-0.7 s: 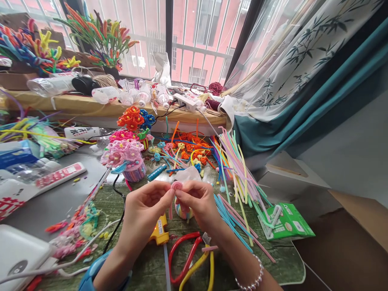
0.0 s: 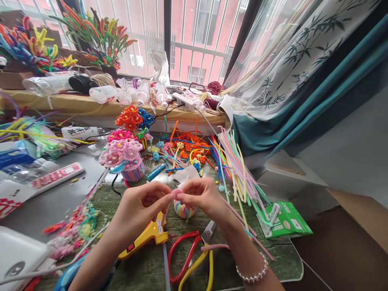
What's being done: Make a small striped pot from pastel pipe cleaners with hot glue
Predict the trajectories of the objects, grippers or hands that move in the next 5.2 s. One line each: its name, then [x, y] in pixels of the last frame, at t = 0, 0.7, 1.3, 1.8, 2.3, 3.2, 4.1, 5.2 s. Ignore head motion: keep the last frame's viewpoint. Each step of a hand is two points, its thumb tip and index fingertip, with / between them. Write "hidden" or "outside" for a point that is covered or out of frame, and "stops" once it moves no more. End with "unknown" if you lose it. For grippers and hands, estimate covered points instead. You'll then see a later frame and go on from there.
left hand: [178, 199]/[175, 202] [180, 194]/[174, 200] [182, 201]/[175, 207] [178, 203]/[175, 208] [178, 197]/[174, 204] [180, 195]/[174, 208] [182, 200]/[177, 204] [182, 210]/[177, 213]

